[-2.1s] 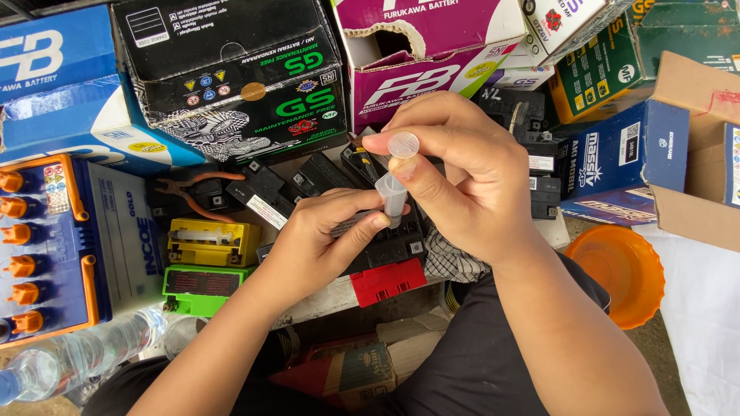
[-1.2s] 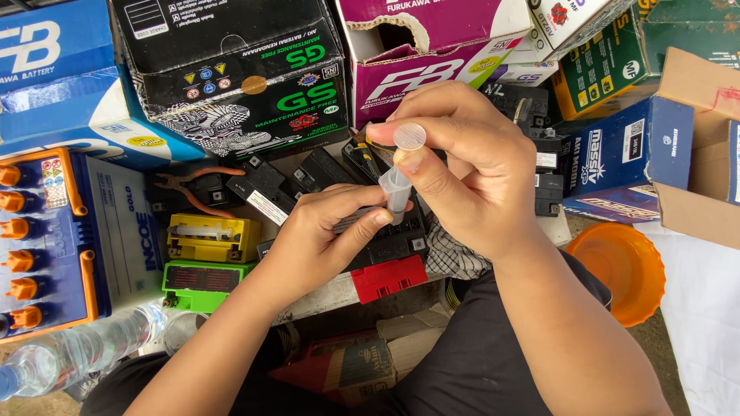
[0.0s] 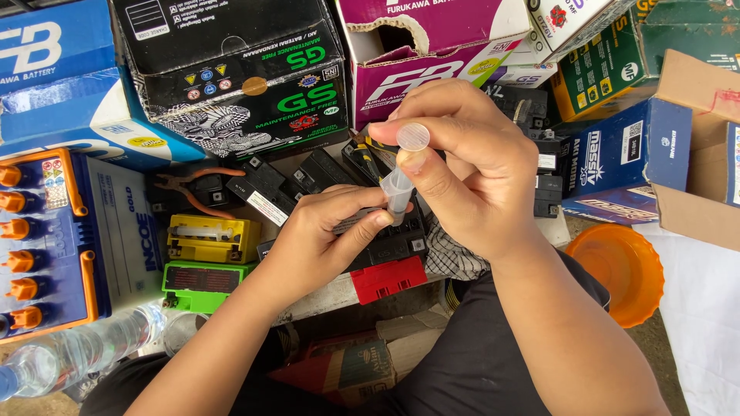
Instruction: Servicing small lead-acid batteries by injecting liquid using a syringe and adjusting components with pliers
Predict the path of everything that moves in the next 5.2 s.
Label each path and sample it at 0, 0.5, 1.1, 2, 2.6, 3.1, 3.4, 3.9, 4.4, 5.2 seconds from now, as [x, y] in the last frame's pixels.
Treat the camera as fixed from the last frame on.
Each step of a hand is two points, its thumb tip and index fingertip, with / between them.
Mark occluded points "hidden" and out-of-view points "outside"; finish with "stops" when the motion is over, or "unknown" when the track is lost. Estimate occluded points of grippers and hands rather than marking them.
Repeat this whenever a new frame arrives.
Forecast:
right hand: [399, 155]/[381, 129] [397, 155]/[380, 128] [398, 154]/[383, 126] [402, 149]/[385, 120] [403, 145]/[386, 116] [406, 142]/[388, 111] [407, 140]/[388, 111] stops

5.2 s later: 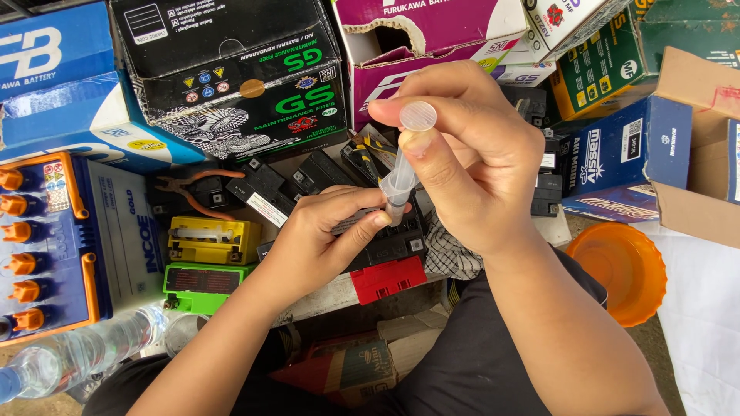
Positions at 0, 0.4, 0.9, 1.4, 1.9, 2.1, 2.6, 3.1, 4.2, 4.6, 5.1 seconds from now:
right hand: [403, 136]/[385, 108] [404, 136]/[385, 107] [406, 136]/[386, 107] [409, 130]/[386, 100] [411, 127]/[387, 96] [409, 127]/[386, 92] [414, 127]/[390, 92] [416, 127]/[391, 92] [421, 123]/[392, 87] [418, 128]/[390, 81] [378, 227]/[360, 178]

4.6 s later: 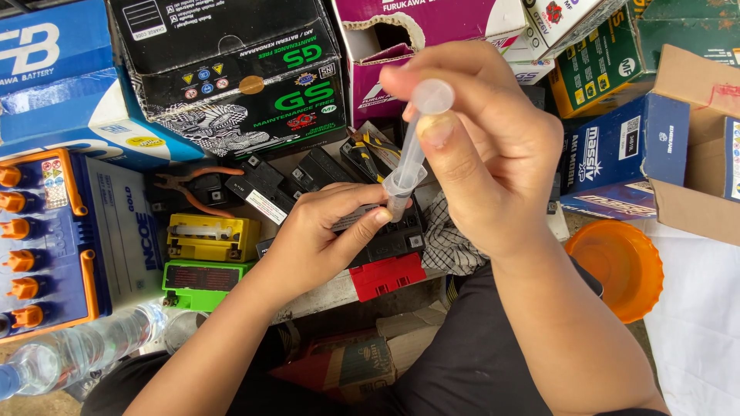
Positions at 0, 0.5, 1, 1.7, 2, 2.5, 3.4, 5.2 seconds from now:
clear plastic syringe: [409, 165] [405, 176] [613, 278] [569, 369] [592, 345] [635, 329] [644, 328] [667, 337]
left hand: [388, 218]/[398, 201] [383, 221]/[393, 206] [300, 245]/[305, 198] outside/[555, 385] [538, 389]/[564, 365] [583, 375]/[611, 360] [627, 366]/[638, 341] [693, 385]/[686, 343]
right hand: [422, 124]/[395, 76] [381, 224]/[363, 174] [486, 274]/[501, 236] [540, 346]/[550, 344] [558, 316]/[557, 320] [592, 313]/[645, 304] [601, 360]/[644, 311] unknown

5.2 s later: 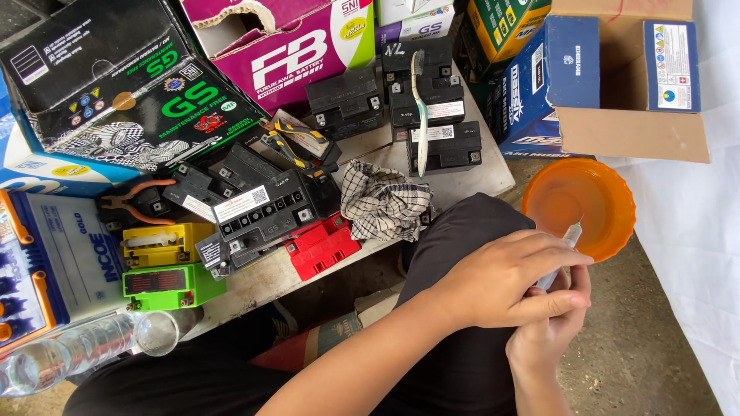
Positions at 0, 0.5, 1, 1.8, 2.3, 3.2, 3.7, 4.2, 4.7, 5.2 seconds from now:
clear plastic syringe: [555, 261] [550, 259] [548, 257] [561, 257] [563, 260] [562, 255] [555, 253] [561, 252] [566, 253] [576, 252]
left hand: [576, 305]/[580, 264] [572, 304]/[575, 260] [568, 296]/[573, 261] [574, 296]/[586, 263] [580, 294]/[590, 262] [614, 285]/[590, 239] [612, 276]/[581, 241] [611, 271]/[583, 245] [612, 272]/[586, 248] [606, 261]/[590, 248]

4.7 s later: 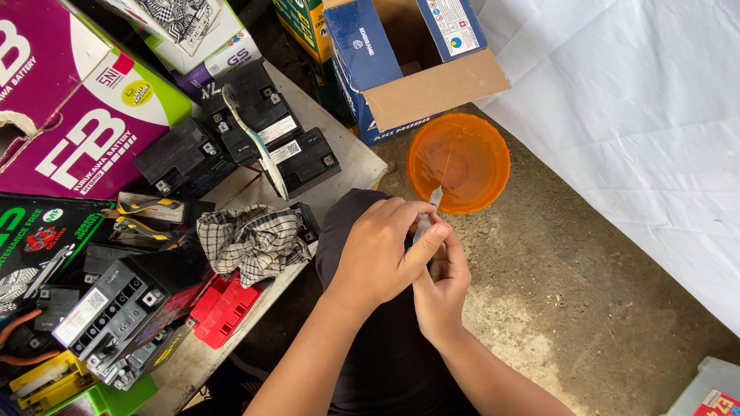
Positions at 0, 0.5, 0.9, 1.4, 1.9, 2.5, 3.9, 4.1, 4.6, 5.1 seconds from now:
clear plastic syringe: [424, 222] [428, 219] [426, 216] [426, 214] [428, 214] [429, 214] [431, 215] [430, 214] [428, 212] [371, 230]
left hand: [446, 229]/[432, 212] [436, 222]/[434, 211] [432, 220]/[433, 205] [432, 221]/[431, 199] [433, 221]/[433, 200] [434, 221]/[434, 201] [436, 221]/[435, 202] [435, 222]/[435, 202] [417, 238]/[418, 211] [281, 348]/[266, 340]
right hand: [408, 253]/[434, 218] [410, 249]/[434, 212] [410, 249]/[431, 214] [405, 248]/[427, 215] [406, 247]/[428, 215] [410, 245]/[429, 217] [415, 240]/[428, 220] [415, 240]/[425, 224] [409, 240]/[424, 223] [391, 255]/[398, 224]

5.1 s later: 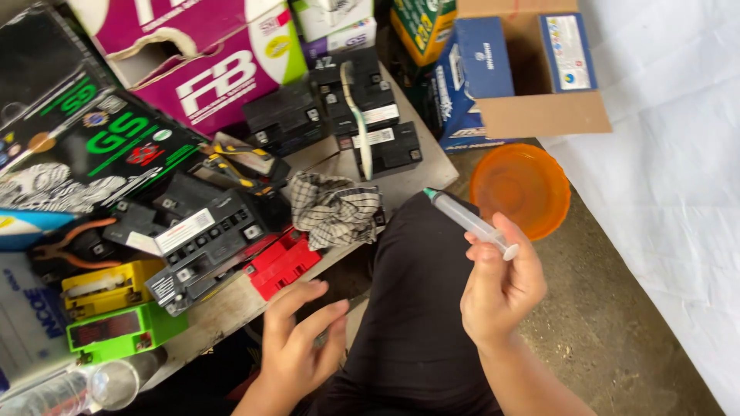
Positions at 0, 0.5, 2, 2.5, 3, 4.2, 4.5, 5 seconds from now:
clear plastic syringe: [468, 222] [265, 219] [176, 165] [156, 156] [148, 178] [96, 208] [128, 204] [136, 211]
small black battery with open cells and white QR label: [210, 240] [210, 240] [185, 245] [200, 244] [205, 245] [157, 252] stops
left hand: [345, 315]/[341, 303] [12, 281]/[5, 281] [201, 299]/[148, 226] [212, 293]/[167, 234] [212, 292]/[166, 235] [129, 238]/[140, 210] [156, 236]/[152, 214] [160, 240]/[158, 220]
right hand: [485, 249]/[498, 221] [271, 187]/[252, 192] [165, 110]/[153, 120] [139, 106]/[137, 102] [136, 137]/[132, 132] [83, 195]/[76, 173] [96, 201]/[92, 187] [112, 208]/[96, 196]

